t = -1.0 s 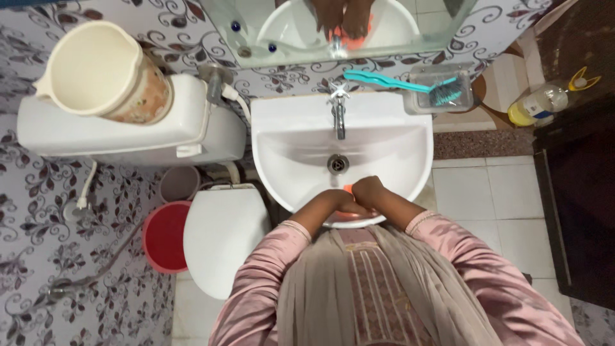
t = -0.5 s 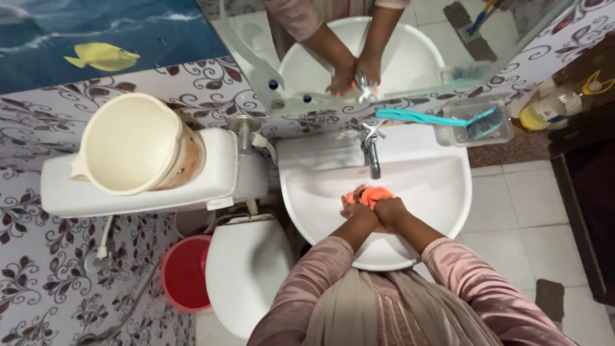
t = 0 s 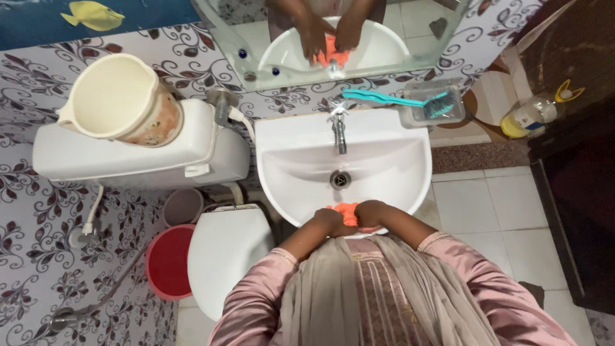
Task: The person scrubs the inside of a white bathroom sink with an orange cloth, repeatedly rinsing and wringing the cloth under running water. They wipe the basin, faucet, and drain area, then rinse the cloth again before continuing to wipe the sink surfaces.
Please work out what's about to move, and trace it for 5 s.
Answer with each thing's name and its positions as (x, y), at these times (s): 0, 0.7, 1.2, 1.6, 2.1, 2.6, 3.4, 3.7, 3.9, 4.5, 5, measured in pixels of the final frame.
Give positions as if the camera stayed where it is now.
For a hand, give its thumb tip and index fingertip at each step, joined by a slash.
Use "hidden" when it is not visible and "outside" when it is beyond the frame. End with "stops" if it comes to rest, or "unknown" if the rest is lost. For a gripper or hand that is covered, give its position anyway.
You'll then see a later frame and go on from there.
orange cloth: (345, 213) (355, 212) (358, 202) (353, 209) (373, 232) (374, 209) (328, 214) (335, 232) (342, 230) (372, 222) (335, 228)
left hand: (361, 232)/(345, 226) (363, 228)/(344, 225) (365, 230)/(354, 200) (361, 231)/(353, 203) (389, 251)/(383, 242) (388, 227)/(385, 220) (333, 237)/(321, 216) (337, 247)/(317, 235) (350, 246)/(326, 242) (380, 239)/(365, 239) (340, 249)/(320, 237)
right hand: (362, 227)/(362, 224) (360, 222)/(348, 219) (365, 216)/(363, 207) (362, 224)/(359, 207) (390, 241)/(389, 234) (387, 211)/(388, 204) (344, 230)/(345, 230) (351, 239)/(352, 238) (356, 237)/(354, 233) (379, 232)/(385, 233) (340, 237)/(342, 241)

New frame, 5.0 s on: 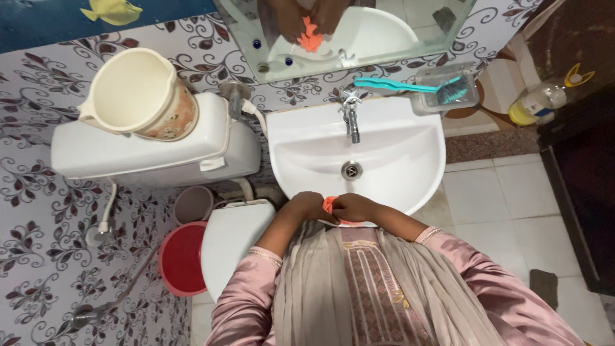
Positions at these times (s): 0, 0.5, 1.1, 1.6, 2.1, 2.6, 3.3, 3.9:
orange cloth: (330, 205) (347, 201) (348, 203) (285, 190) (361, 212) (372, 198) (308, 209) (367, 199)
left hand: (335, 225)/(315, 215) (360, 215)/(344, 221) (364, 225)/(344, 226) (293, 211)/(281, 201) (373, 242)/(369, 228) (388, 227)/(384, 217) (294, 207)/(297, 197) (309, 196)/(307, 182)
right hand: (335, 213)/(338, 218) (357, 207)/(361, 209) (360, 212)/(362, 212) (295, 206)/(299, 202) (367, 236)/(372, 225) (381, 218)/(387, 205) (322, 223)/(320, 207) (366, 207)/(367, 195)

